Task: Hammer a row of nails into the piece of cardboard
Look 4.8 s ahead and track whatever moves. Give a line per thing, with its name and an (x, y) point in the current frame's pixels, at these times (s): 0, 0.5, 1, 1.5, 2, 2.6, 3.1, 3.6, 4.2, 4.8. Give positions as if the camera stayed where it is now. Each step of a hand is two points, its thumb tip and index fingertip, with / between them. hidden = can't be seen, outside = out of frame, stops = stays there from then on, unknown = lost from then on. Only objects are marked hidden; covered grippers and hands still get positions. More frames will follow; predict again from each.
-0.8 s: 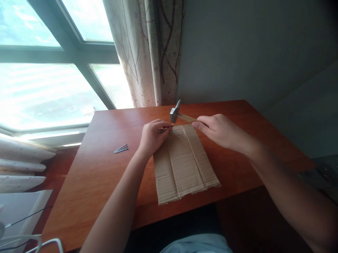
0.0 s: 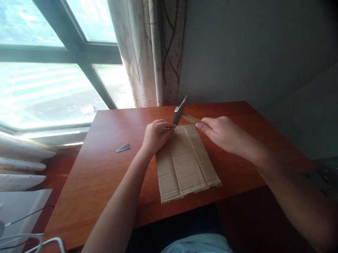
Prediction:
wooden-handled hammer: (190, 119) (190, 121) (190, 120) (189, 122) (187, 124) (187, 125) (189, 127) (192, 131) stops
right hand: (196, 125)/(210, 135) (195, 126)/(209, 136) (196, 126)/(210, 136) (196, 127)/(208, 137) (194, 128)/(205, 138) (194, 130)/(203, 140) (195, 131)/(204, 140) (199, 136)/(208, 146) stops

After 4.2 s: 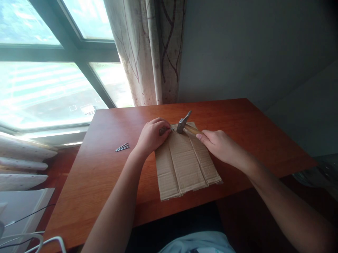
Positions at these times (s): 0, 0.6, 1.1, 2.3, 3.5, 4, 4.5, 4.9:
steel nail: hidden hidden hidden hidden hidden hidden (124, 148) (131, 145)
left hand: (168, 131)/(170, 131) (169, 131)/(172, 130) (170, 131)/(172, 130) (170, 131)/(172, 130) (161, 125)/(162, 125) (122, 146)/(122, 147) (126, 149)/(126, 150) (132, 149)/(131, 149)

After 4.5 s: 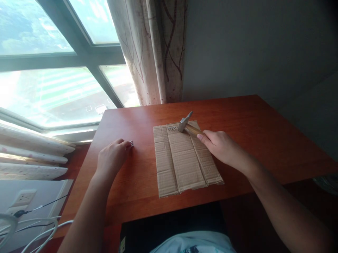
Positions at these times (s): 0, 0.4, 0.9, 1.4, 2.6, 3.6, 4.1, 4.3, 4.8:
wooden-handled hammer: (192, 130) (192, 130) (199, 128) (198, 133) (198, 133) (190, 117) (191, 115) (190, 116) (189, 119)
steel nail: (128, 145) (134, 143) (172, 121) (176, 123) stops
left hand: (130, 146)/(130, 148) (135, 146)/(135, 147) (171, 122)/(171, 121) (174, 123)/(176, 123) (174, 123)/(177, 125) (173, 125)/(177, 125) stops
right hand: (199, 135)/(208, 146) (199, 135)/(209, 146) (205, 135)/(216, 146) (205, 139)/(215, 150) (204, 139)/(214, 150) (196, 123)/(209, 134) (197, 122)/(209, 133) (196, 124)/(210, 134) (196, 125)/(208, 135)

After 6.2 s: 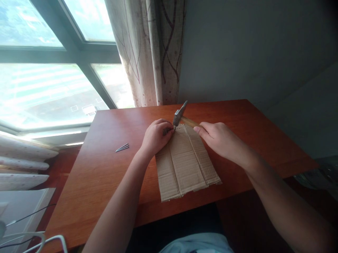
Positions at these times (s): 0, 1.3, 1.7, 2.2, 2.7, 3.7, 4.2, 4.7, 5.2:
wooden-handled hammer: (189, 122) (190, 128) (220, 117) (245, 114) (243, 112) stops
steel nail: hidden hidden hidden hidden (125, 147) (128, 144) (176, 120) (178, 126) (177, 127)
left hand: (172, 131)/(174, 130) (172, 131)/(174, 130) (160, 125)/(160, 123) (124, 147)/(124, 146) (124, 150)/(123, 151) (128, 148)/(126, 148) (175, 122)/(174, 120) (175, 126)/(177, 125) (175, 126)/(177, 125)
right hand: (195, 128)/(205, 138) (196, 133)/(206, 143) (210, 120)/(217, 129) (226, 115)/(228, 131) (227, 114)/(228, 130) (228, 115)/(227, 130) (225, 115)/(226, 130) stops

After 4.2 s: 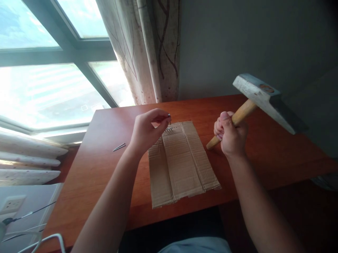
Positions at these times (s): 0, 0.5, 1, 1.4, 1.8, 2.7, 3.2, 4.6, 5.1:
wooden-handled hammer: (245, 110) (247, 110) (245, 110) (244, 110) (242, 110) (228, 110) (194, 113) (189, 117) (188, 118)
steel nail: (170, 119) (173, 125) stops
left hand: (168, 121)/(168, 119) (171, 125)/(172, 124) (170, 125)/(172, 124) (170, 125)/(172, 124) (170, 125)/(172, 124) (170, 125)/(174, 125) stops
right hand: (224, 113)/(226, 129) (225, 112)/(227, 130) (224, 113)/(227, 130) (223, 114)/(226, 130) (221, 113)/(225, 130) (212, 114)/(218, 129) (198, 122)/(213, 132) (193, 125)/(210, 135) (192, 127)/(208, 136)

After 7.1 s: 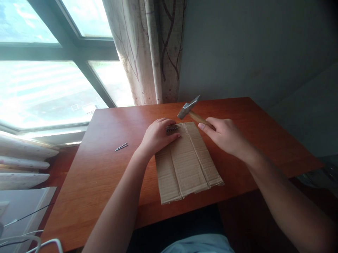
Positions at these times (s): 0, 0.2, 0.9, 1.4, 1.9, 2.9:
wooden-handled hammer: (196, 118) (220, 108) (240, 118) (236, 125) (245, 123) (241, 122)
steel nail: (122, 148) (122, 148) (124, 148) (126, 148) (133, 138) (182, 125)
left hand: (179, 135)/(177, 127) (178, 132)/(176, 124) (126, 142)/(125, 139) (125, 149)/(124, 150) (133, 141)/(132, 139) (177, 125)/(180, 125)
right hand: (199, 125)/(212, 134) (209, 114)/(221, 127) (225, 120)/(228, 133) (222, 128)/(224, 137) (229, 125)/(230, 137) (226, 124)/(228, 136)

